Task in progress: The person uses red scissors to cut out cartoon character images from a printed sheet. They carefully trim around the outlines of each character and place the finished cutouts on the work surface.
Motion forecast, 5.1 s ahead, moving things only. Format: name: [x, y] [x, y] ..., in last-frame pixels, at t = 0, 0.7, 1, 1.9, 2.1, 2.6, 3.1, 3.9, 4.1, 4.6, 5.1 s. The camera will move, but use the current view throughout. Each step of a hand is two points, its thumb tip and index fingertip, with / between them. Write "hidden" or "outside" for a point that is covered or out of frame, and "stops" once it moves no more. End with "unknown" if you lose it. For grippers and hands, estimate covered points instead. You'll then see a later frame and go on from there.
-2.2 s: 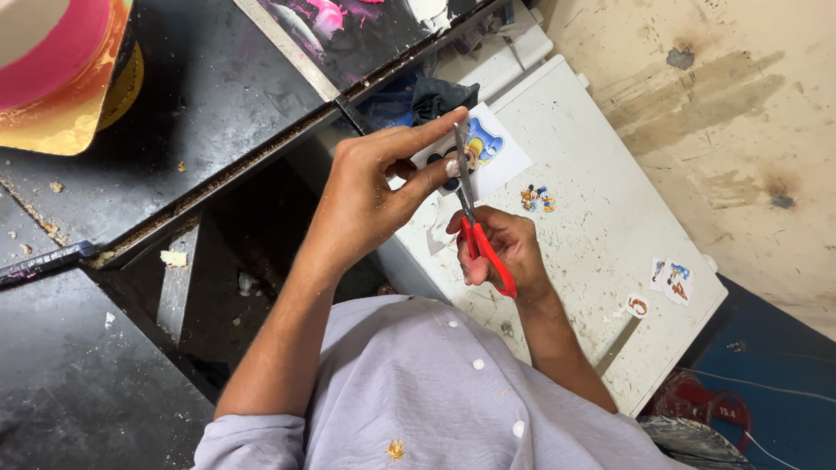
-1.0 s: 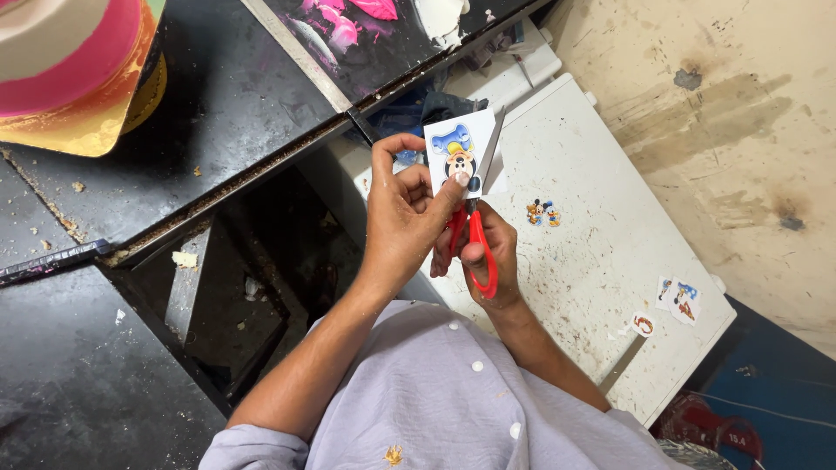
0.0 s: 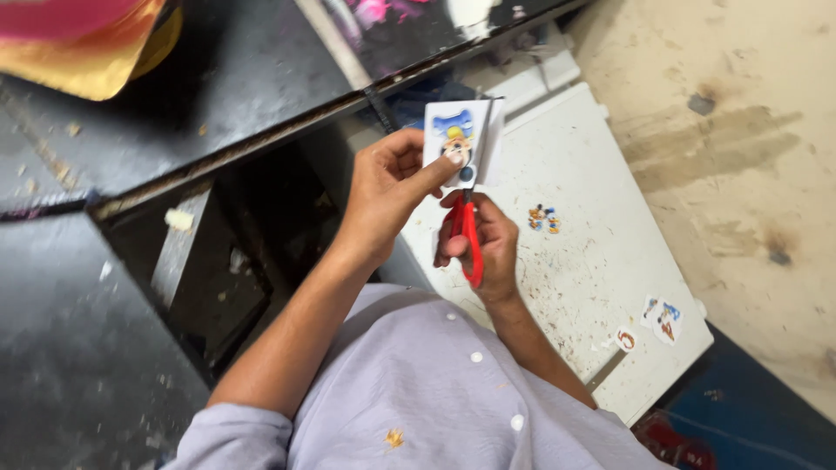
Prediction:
red-handled scissors: [469, 205] [354, 225] [340, 227] [241, 265] [254, 255] [278, 242] [289, 250] [324, 252] [333, 250] [336, 252] [321, 240]
Mickey Mouse paper print: [461, 142] [296, 182] [267, 198] [136, 263] [155, 240] [194, 218] [209, 226] [264, 219] [278, 209] [293, 194] [248, 225]
left hand: [453, 160]/[454, 154] [296, 196]/[242, 140] [266, 209]/[205, 155] [139, 284]/[52, 237] [158, 262]/[64, 205] [194, 240]/[101, 170] [207, 242]/[118, 166] [240, 224]/[239, 193] [251, 219]/[253, 213] [267, 212]/[273, 215] [222, 218]/[235, 207]
right hand: [458, 245]/[445, 205] [369, 272]/[333, 222] [354, 279]/[322, 231] [279, 323]/[231, 265] [291, 321]/[235, 250] [317, 313]/[251, 236] [332, 328]/[263, 235] [366, 327]/[279, 182] [358, 311]/[289, 221] [347, 308]/[295, 176] [346, 313]/[303, 172]

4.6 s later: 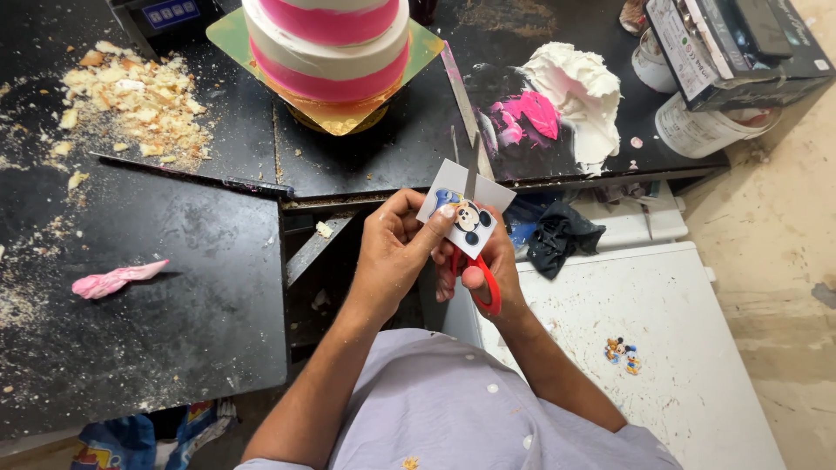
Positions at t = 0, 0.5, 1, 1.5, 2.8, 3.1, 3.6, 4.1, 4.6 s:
red-handled scissors: [473, 253] [461, 247] [459, 249] [455, 245] [460, 241] stops
Mickey Mouse paper print: [462, 209] [433, 216] [430, 224] [429, 230] [422, 214] [426, 210] [424, 210] [409, 199] [417, 198]
left hand: [446, 212]/[443, 219] [425, 205]/[429, 205] [425, 212]/[429, 218] [424, 217]/[432, 212] [429, 202]/[429, 191] [441, 202]/[435, 184] [441, 201]/[433, 181] [418, 193]/[387, 170] [435, 207]/[428, 198]
right hand: [477, 279]/[458, 205] [469, 291]/[459, 208] [468, 293]/[454, 210] [467, 291]/[453, 209] [467, 286]/[464, 208] [475, 280]/[462, 208] [466, 281]/[464, 207] stops

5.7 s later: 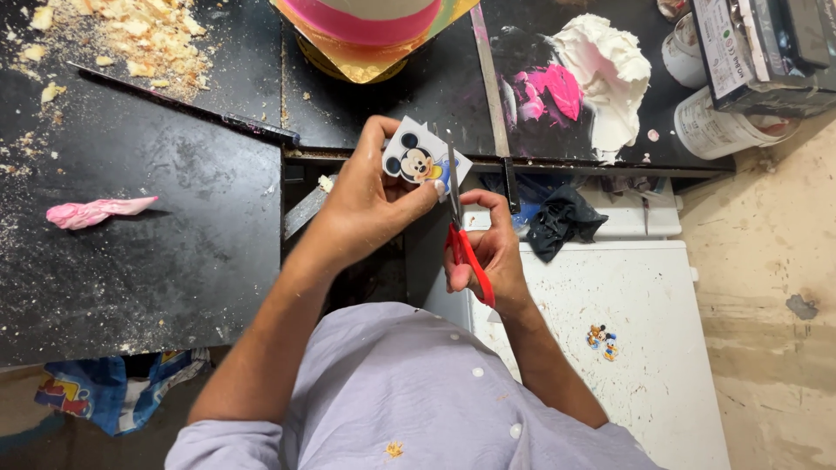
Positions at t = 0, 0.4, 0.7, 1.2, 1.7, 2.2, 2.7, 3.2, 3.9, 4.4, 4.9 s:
red-handled scissors: [457, 227] [456, 228] [460, 224] [459, 222] [468, 217] [474, 214] [475, 215] [462, 224] [469, 215] [462, 222] [472, 216]
Mickey Mouse paper print: [423, 161] [429, 164] [435, 166] [429, 171] [437, 177] [446, 187] [451, 190] [427, 154] [438, 165] [433, 151] [448, 152]
left hand: [440, 183]/[417, 142] [443, 190]/[423, 153] [451, 192]/[428, 153] [453, 191]/[436, 169] [451, 191]/[447, 177] [450, 186]/[455, 191] [455, 193]/[456, 201] [440, 168]/[438, 169] [459, 179]/[458, 184] [449, 174]/[448, 180] [466, 171]/[464, 183]
right hand: [455, 281]/[465, 201] [463, 284]/[461, 203] [465, 275]/[463, 198] [462, 272]/[462, 197] [471, 268]/[469, 192] [477, 265]/[473, 189] [477, 260]/[475, 189] [464, 275]/[466, 199] [461, 262]/[473, 197] [469, 274]/[468, 197] [474, 264]/[471, 195]

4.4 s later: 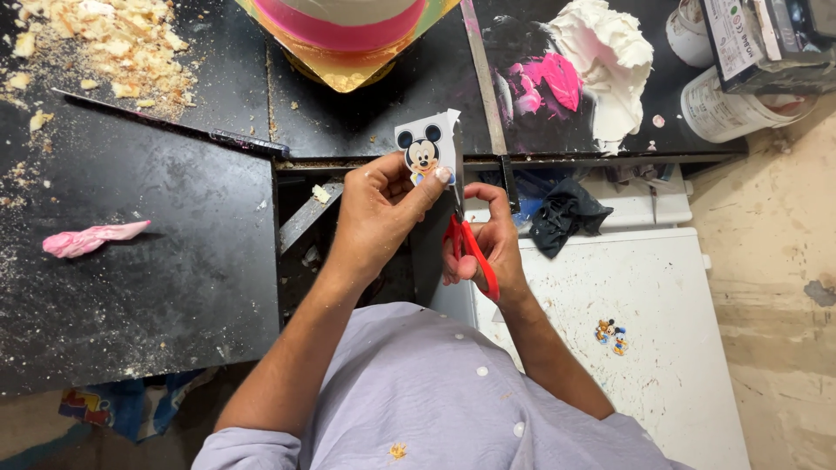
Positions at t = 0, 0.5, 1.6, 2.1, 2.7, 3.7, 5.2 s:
red-handled scissors: [460, 219] [469, 213] [479, 198] [481, 203] [480, 204] [472, 215] [470, 210]
Mickey Mouse paper print: [426, 150] [441, 150] [452, 133] [454, 132] [457, 135] [461, 143] [476, 150]
left hand: [443, 172]/[443, 178] [460, 168]/[459, 180] [462, 163]/[455, 123] [465, 163]/[458, 132] [464, 164]/[449, 105] [450, 172]/[416, 82] [455, 179]/[465, 126]
right hand: [469, 271]/[465, 193] [473, 262]/[468, 192] [494, 255]/[472, 176] [492, 258]/[478, 176] [490, 261]/[478, 178] [483, 266]/[475, 182] [485, 271]/[472, 173]

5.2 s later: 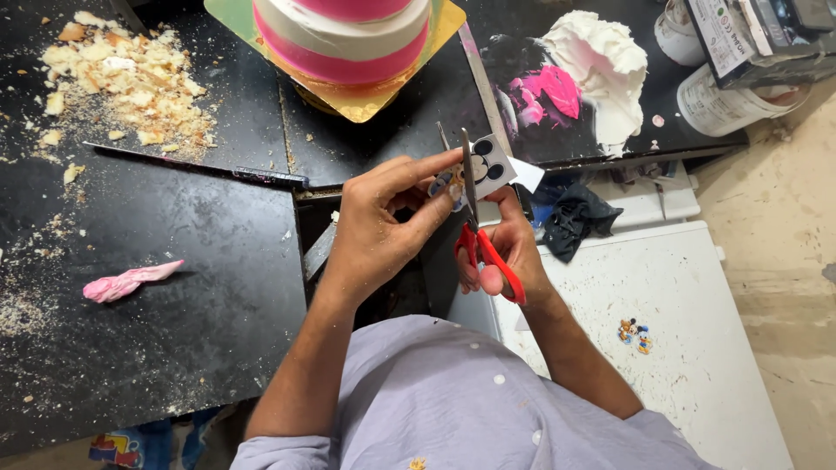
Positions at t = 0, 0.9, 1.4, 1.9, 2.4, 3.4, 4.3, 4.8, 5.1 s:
red-handled scissors: [474, 227] [476, 226] [479, 223] [484, 213] [478, 215] [464, 220] stops
Mickey Mouse paper print: [474, 170] [483, 174] [481, 175] [464, 174] [465, 173] [447, 175] [454, 181] [452, 183] [446, 187]
left hand: [456, 198]/[461, 148] [462, 183]/[457, 163] [461, 187]/[452, 172] [464, 197]/[439, 161] [462, 193]/[448, 199] [444, 176]/[447, 176] [453, 180]/[453, 184] [454, 182]/[453, 188] [446, 182]/[450, 182]
right hand: [493, 285]/[474, 190] [501, 283]/[468, 191] [501, 276]/[468, 187] [504, 263]/[474, 176] [491, 267]/[478, 177] [469, 275]/[474, 186] [480, 276]/[477, 183] [475, 277]/[479, 187] [469, 279]/[475, 190]

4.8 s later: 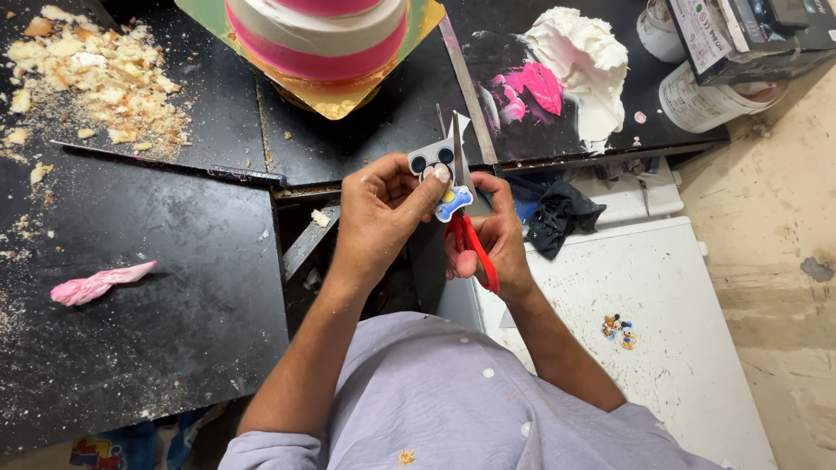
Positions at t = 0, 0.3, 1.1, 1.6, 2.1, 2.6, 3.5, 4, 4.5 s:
red-handled scissors: [461, 210] [457, 214] [473, 214] [465, 216] [474, 217] [465, 217] [493, 234] [596, 356] [594, 343]
Mickey Mouse paper print: [440, 175] [434, 179] [462, 189] [461, 190] [466, 191] [446, 196] [474, 203] [464, 344] [487, 364]
left hand: [441, 174]/[442, 180] [434, 173]/[438, 174] [457, 184]/[457, 200] [450, 192]/[457, 207] [455, 191]/[458, 206] [439, 189]/[441, 199] [480, 194]/[478, 198] [464, 336]/[460, 340] [493, 355]/[488, 356]
right hand: [466, 268]/[467, 179] [460, 270]/[464, 182] [494, 265]/[463, 193] [482, 268]/[469, 175] [479, 263]/[477, 174] [474, 268]/[471, 170] [483, 283]/[498, 208] [582, 357]/[605, 356] [575, 352]/[598, 347]

